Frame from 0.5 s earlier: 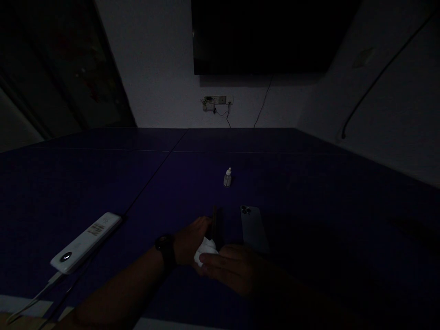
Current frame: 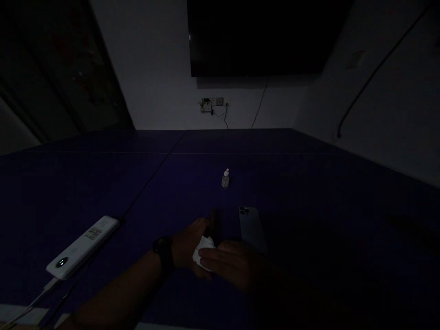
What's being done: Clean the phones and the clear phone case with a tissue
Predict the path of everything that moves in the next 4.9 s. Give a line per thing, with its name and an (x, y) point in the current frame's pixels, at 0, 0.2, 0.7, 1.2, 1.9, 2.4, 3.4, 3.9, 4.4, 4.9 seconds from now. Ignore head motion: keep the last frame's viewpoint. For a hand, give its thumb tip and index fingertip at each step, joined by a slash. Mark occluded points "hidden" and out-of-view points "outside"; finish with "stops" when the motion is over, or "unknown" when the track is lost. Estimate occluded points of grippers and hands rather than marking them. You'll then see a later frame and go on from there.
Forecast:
white tissue: (203, 252) (206, 227) (207, 228) (205, 234) (217, 215) (214, 214) (208, 223) (208, 223) (201, 254) (211, 228)
clear phone case: (211, 238) (212, 246) (213, 246) (212, 245) (213, 250) (212, 250) (210, 249) (210, 251) (211, 240) (214, 247)
left hand: (211, 279)/(217, 235) (209, 289)/(221, 227) (207, 289)/(220, 229) (209, 292)/(221, 236) (206, 295)/(219, 231) (206, 296)/(220, 227) (205, 296)/(220, 228) (205, 297)/(221, 229) (212, 275)/(218, 235) (210, 294)/(225, 230)
right hand: (212, 269)/(199, 261) (219, 243)/(202, 237) (219, 244)/(201, 236) (217, 251)/(200, 242) (222, 220)/(209, 210) (225, 224)/(207, 214) (219, 242)/(200, 234) (220, 243)/(201, 234) (209, 278)/(192, 272) (224, 244)/(207, 231)

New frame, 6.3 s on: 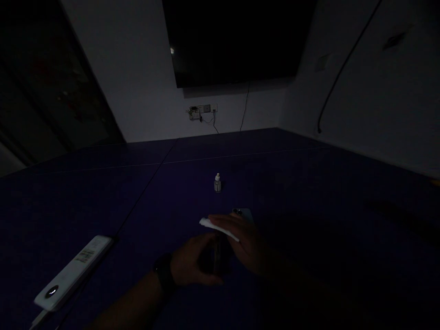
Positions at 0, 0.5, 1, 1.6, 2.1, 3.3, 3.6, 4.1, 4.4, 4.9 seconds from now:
white tissue: (217, 228) (217, 228) (212, 229) (214, 226) (209, 225) (210, 246) (210, 242) (216, 228) (216, 228) (212, 232)
clear phone case: (217, 253) (217, 253) (218, 253) (218, 254) (216, 252) (215, 261) (215, 262) (217, 256) stops
left hand: (224, 293)/(224, 241) (224, 293)/(224, 242) (223, 292)/(223, 240) (223, 293)/(223, 241) (222, 289)/(222, 241) (224, 292)/(225, 258) (224, 294)/(225, 251) (223, 296)/(224, 241) stops
right hand: (227, 232)/(208, 222) (229, 231)/(208, 223) (226, 238)/(206, 230) (226, 233)/(206, 225) (224, 234)/(204, 225) (224, 269)/(203, 264) (222, 264)/(201, 255) (226, 229)/(209, 222) (223, 228)/(209, 225) (225, 242)/(205, 231)

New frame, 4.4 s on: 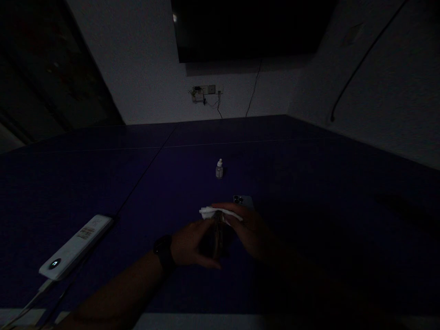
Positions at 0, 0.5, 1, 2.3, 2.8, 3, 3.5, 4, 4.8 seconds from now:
right hand: (225, 213)/(210, 209) (226, 227)/(206, 215) (225, 225)/(206, 212) (225, 225)/(206, 215) (227, 217)/(208, 205) (220, 240)/(201, 228) (216, 215)/(208, 215) (218, 213)/(208, 211) (223, 214)/(209, 210)

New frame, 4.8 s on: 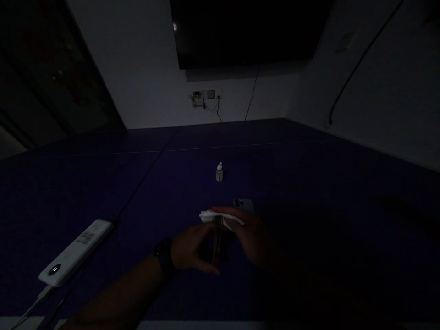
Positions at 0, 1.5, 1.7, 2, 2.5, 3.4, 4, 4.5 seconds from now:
white tissue: (217, 216) (206, 239) (206, 234) (206, 231) (219, 218) (214, 214) (214, 211) (215, 223)
right hand: (223, 218)/(209, 214) (218, 270)/(203, 264) (218, 268)/(204, 259) (215, 260)/(203, 254) (230, 220)/(212, 211) (223, 248)/(206, 237) (225, 239)/(206, 228) (228, 227)/(209, 217)

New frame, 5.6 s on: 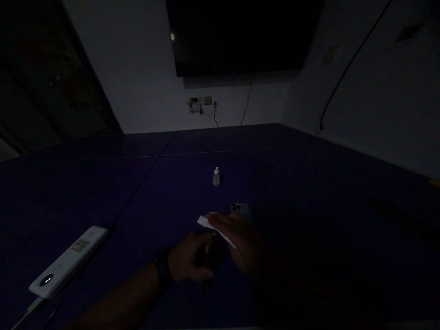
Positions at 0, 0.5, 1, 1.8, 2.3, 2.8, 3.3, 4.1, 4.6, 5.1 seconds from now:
white tissue: (212, 226) (210, 231) (207, 227) (214, 214) (210, 216) (208, 222) (209, 215) stops
left hand: (213, 279)/(218, 255) (211, 282)/(219, 251) (209, 281)/(220, 246) (213, 311)/(211, 212) (211, 311)/(213, 212) (204, 312)/(214, 216) stops
right hand: (226, 233)/(207, 218) (225, 237)/(206, 224) (219, 249)/(202, 236) (221, 219)/(208, 212) (215, 220)/(202, 213) (222, 230)/(199, 225) (221, 226)/(200, 217) (222, 228)/(200, 219) (223, 225)/(202, 214) (222, 228)/(201, 217)

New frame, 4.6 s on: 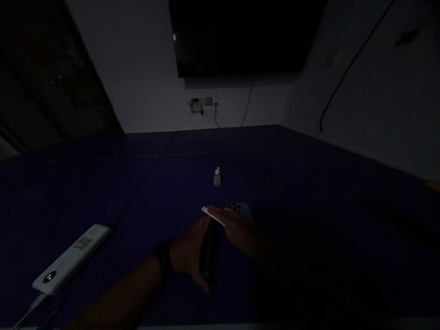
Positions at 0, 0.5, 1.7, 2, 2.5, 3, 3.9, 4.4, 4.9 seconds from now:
white tissue: (212, 214) (211, 217) (208, 213) (211, 213) (211, 208) (210, 214) (212, 214) (211, 227) (208, 229)
right hand: (224, 224)/(204, 213) (223, 228)/(203, 216) (221, 225)/(203, 209) (221, 230)/(202, 214) (218, 229)/(204, 212) (220, 223)/(203, 209) (223, 224)/(204, 209) (224, 243)/(203, 235) (221, 246)/(201, 239)

